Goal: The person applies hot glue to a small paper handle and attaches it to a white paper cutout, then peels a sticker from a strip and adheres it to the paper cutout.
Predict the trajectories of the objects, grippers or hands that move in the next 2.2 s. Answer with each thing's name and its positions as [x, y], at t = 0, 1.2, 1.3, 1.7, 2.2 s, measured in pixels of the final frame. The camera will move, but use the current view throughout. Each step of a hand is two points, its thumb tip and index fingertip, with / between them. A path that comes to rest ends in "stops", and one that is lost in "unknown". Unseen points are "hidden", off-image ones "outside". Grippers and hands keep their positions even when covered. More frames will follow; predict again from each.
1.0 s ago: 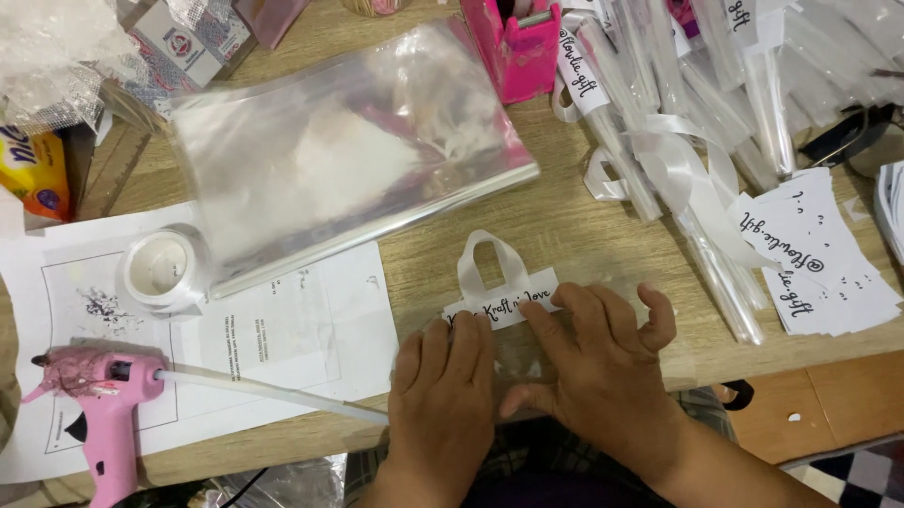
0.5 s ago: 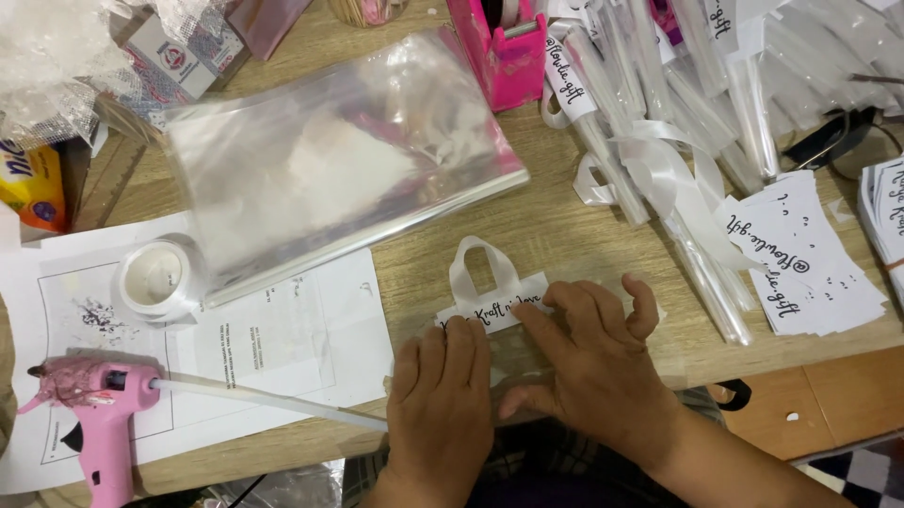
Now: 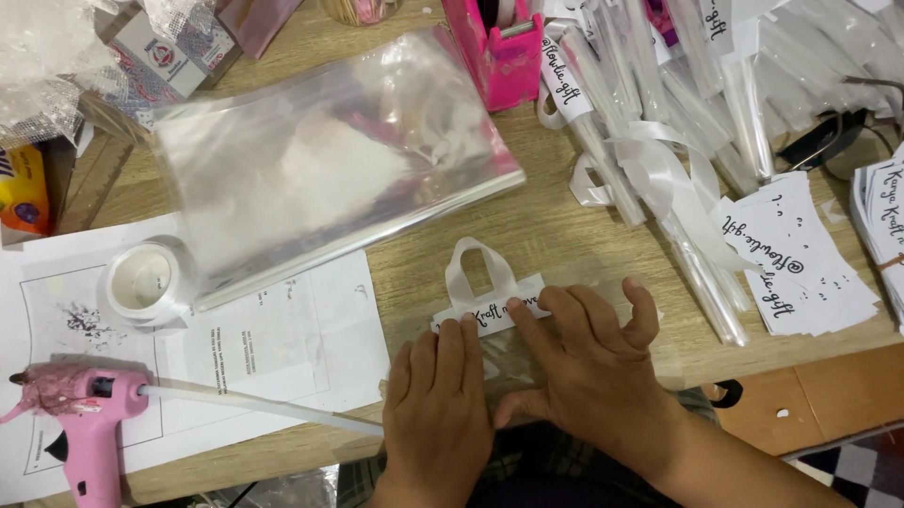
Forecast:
left hand: [469, 374]/[467, 319] [513, 369]/[490, 318] [521, 366]/[493, 315] [529, 369]/[487, 318] [530, 376]/[477, 326]
right hand: [485, 432]/[517, 309] [498, 416]/[529, 318] [497, 410]/[528, 317] [506, 407]/[521, 313] [510, 418]/[521, 310]

